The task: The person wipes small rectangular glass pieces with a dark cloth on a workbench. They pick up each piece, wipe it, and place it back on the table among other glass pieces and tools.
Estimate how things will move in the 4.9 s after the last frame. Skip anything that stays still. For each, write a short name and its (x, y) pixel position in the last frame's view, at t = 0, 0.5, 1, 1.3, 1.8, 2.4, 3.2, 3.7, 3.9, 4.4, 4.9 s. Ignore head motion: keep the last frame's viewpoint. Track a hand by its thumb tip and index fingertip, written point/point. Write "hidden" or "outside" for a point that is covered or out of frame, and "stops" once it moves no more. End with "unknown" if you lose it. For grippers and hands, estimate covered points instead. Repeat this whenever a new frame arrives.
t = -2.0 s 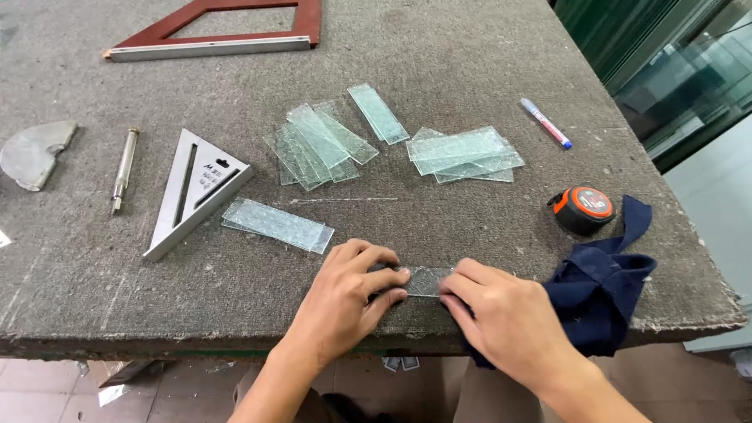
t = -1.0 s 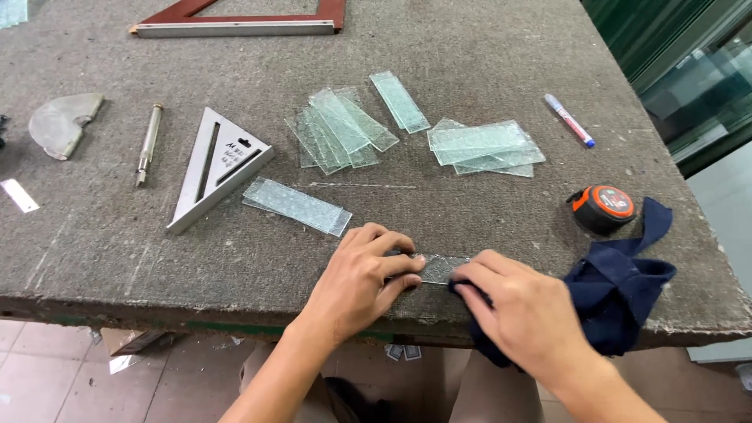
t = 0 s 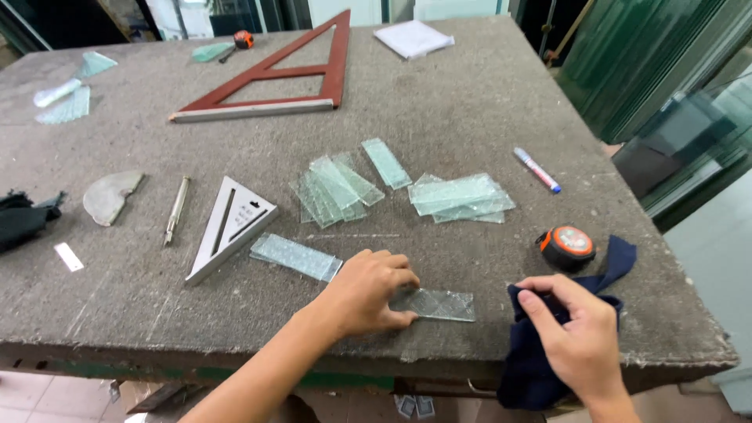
dark navy cloth: (535, 358) (542, 311) (534, 328) (530, 353) (533, 359) (534, 360) (530, 366) (529, 359) (557, 353) (531, 352) (528, 360)
rectangular glass strip: (432, 304) (460, 205) (464, 226) (464, 226) (472, 235) (458, 189) (451, 193) stops
rectangular glass strip: (297, 256) (297, 256) (297, 256) (297, 256) (297, 256) (297, 256) (301, 259) (449, 309) (441, 303) (417, 287) (413, 290)
left hand: (415, 320)/(415, 288) (466, 202)/(456, 181) (295, 266)/(309, 232) (418, 254)/(428, 227) (457, 253)/(442, 237) (439, 199)/(442, 180) (287, 270)/(304, 249) (423, 308)/(448, 277) (422, 324)/(418, 283) (412, 318)/(412, 290) (408, 316)/(412, 291)
right hand: (525, 295)/(519, 292) (534, 283)/(529, 278) (530, 287)/(530, 281) (526, 292)/(521, 287) (526, 294)/(519, 291) (528, 298)/(520, 296) (528, 295)/(523, 290) (522, 296)/(518, 292) (531, 278)/(530, 272) (447, 287)/(451, 285) (448, 289)/(458, 287)

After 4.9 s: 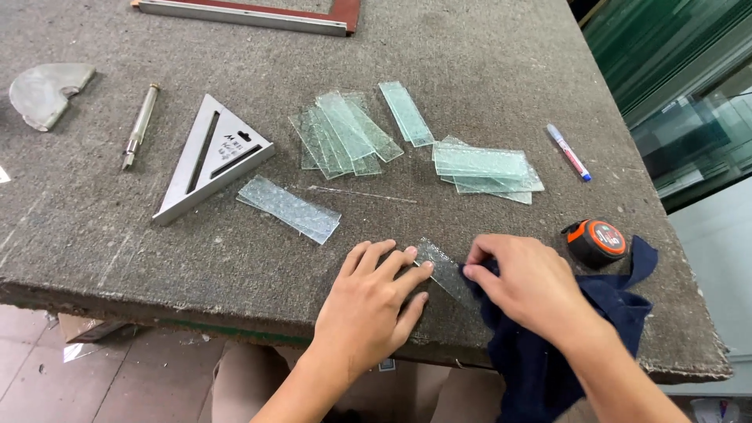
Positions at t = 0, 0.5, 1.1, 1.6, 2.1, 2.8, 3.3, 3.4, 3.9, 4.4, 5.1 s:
dark navy cloth: (546, 358) (553, 357) (552, 360) (558, 360) (553, 358) (535, 345) (557, 355) (558, 356) (563, 353) (572, 331) (563, 346)
rectangular glass strip: (450, 275) (460, 291) (463, 290) (466, 292) (446, 281) (422, 273) (457, 287) (459, 287) (463, 242) (482, 152) (479, 156)
left hand: (424, 296)/(430, 269) (423, 295)/(428, 269) (428, 280)/(428, 252) (431, 292)/(429, 246) (420, 272)/(416, 229) (413, 276)/(410, 218) (431, 286)/(426, 236) (434, 291)/(435, 261) (435, 246)/(447, 215) (472, 149)/(463, 111) (277, 230)/(292, 205)
right hand: (466, 271)/(476, 270) (512, 288)/(519, 293) (563, 289)/(560, 291) (568, 292)/(564, 294) (462, 269)/(466, 269) (421, 249)/(429, 251) (529, 277)/(536, 289) (553, 277)/(560, 293) (588, 287)/(590, 299) (592, 281)/(591, 291) (594, 282)/(591, 289)

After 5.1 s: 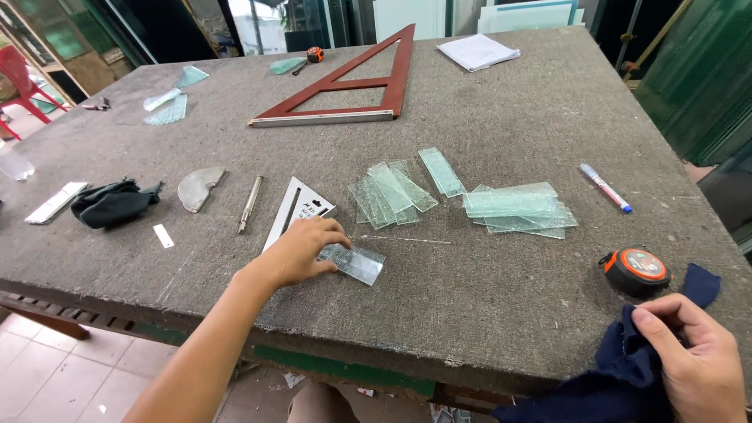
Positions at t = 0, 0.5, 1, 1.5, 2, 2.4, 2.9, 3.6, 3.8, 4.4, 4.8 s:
dark navy cloth: (617, 382) (627, 390) (604, 376) (606, 373) (593, 367) (589, 369) (599, 354) (573, 360) (571, 369) (626, 394) (617, 395)
rectangular glass strip: (350, 255) (484, 316) (477, 310) (471, 302) (470, 309) (459, 305) (451, 305) (447, 310) (446, 309) (471, 322) (478, 323)
left hand: (337, 271)/(349, 251) (472, 335)/(478, 287) (442, 303)/(440, 286) (444, 302)/(441, 286) (443, 304)/(439, 287) (441, 302)/(436, 285) (440, 304)/(437, 286) (441, 306)/(428, 269) (439, 306)/(427, 270) (445, 326)/(439, 294) (446, 325)/(444, 295)
right hand: (640, 312)/(638, 320) (626, 311)/(628, 317) (508, 310)/(517, 309) (504, 305)/(517, 306) (528, 307)/(539, 310) (488, 306)/(498, 305) (476, 298)/(485, 298) (461, 295)/(470, 295) (455, 293)/(465, 291) (632, 313)/(631, 322) (601, 314)/(602, 322)

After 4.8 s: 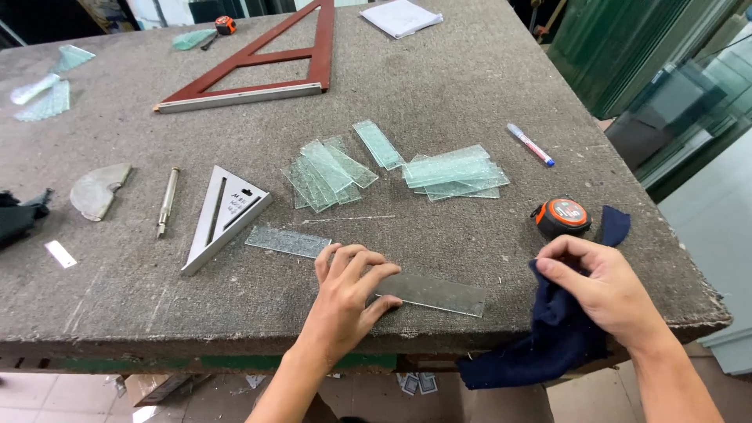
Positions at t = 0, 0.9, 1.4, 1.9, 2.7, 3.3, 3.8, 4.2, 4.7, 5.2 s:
dark navy cloth: (558, 335) (523, 319) (521, 318) (525, 299) (510, 321) (541, 328) (523, 328) (521, 316) (530, 299) (532, 300)
rectangular glass strip: (430, 293) (420, 286) (415, 287) (404, 284) (401, 287) (431, 291) (418, 289) (404, 291) (396, 291) (386, 289)
left hand: (400, 299)/(395, 270) (394, 285)/(388, 267) (392, 286)/(384, 269) (391, 286)/(382, 268) (392, 289)/(380, 269) (392, 292)/(383, 267) (392, 293)/(386, 273) (388, 297)/(379, 284) stops
right hand: (539, 264)/(541, 271) (438, 272)/(445, 272) (417, 269)/(425, 270) (401, 265)/(405, 267) (396, 261)/(399, 265) (522, 264)/(524, 274) (428, 262)/(427, 257) (409, 274)/(410, 271) (412, 283)/(415, 277) (392, 282)/(404, 276)

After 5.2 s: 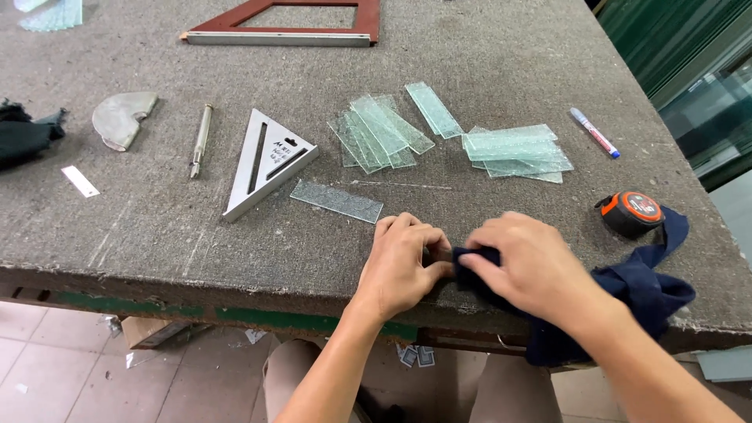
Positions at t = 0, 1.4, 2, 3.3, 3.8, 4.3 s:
dark navy cloth: (623, 296) (719, 332) (737, 326) (668, 274) stops
rectangular glass strip: (449, 266) (490, 149) (500, 123) stops
orange and black tape measure: (632, 214) (632, 214) (632, 214) (632, 214) (632, 214) (672, 217)
left hand: (457, 270)/(446, 260) (464, 142)/(462, 148) (519, 207)/(521, 193) unknown
right hand: (462, 260)/(472, 254) (653, 253)/(639, 259) (654, 251)/(638, 255) unknown

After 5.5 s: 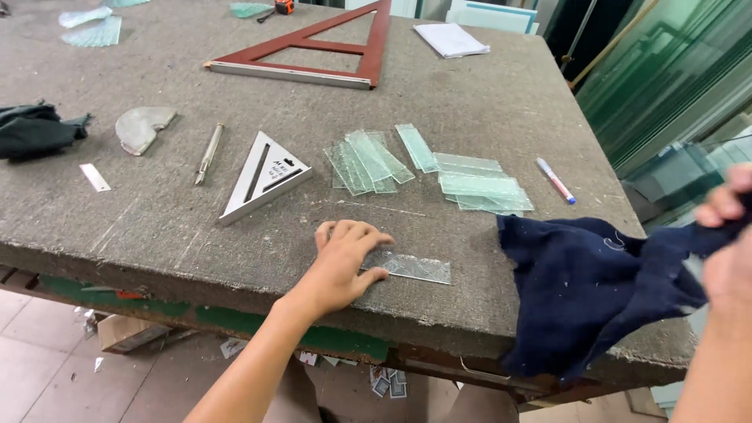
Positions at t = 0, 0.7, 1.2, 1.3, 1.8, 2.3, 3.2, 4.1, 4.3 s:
dark navy cloth: hidden (478, 254) (461, 226) (460, 225) (446, 225) (464, 251) (602, 284) (587, 293) (596, 300)
rectangular glass strip: (408, 267) (404, 260) (406, 261) (408, 261) (408, 260) (406, 262) (419, 228) (370, 153) (373, 156)
left hand: (387, 271)/(389, 243) (374, 268)/(370, 244) (378, 264)/(376, 252) (377, 264)/(375, 255) (377, 263)/(379, 253) (374, 266)/(376, 244) (407, 240)/(405, 217) (344, 150)/(379, 145) (352, 154)/(373, 147)

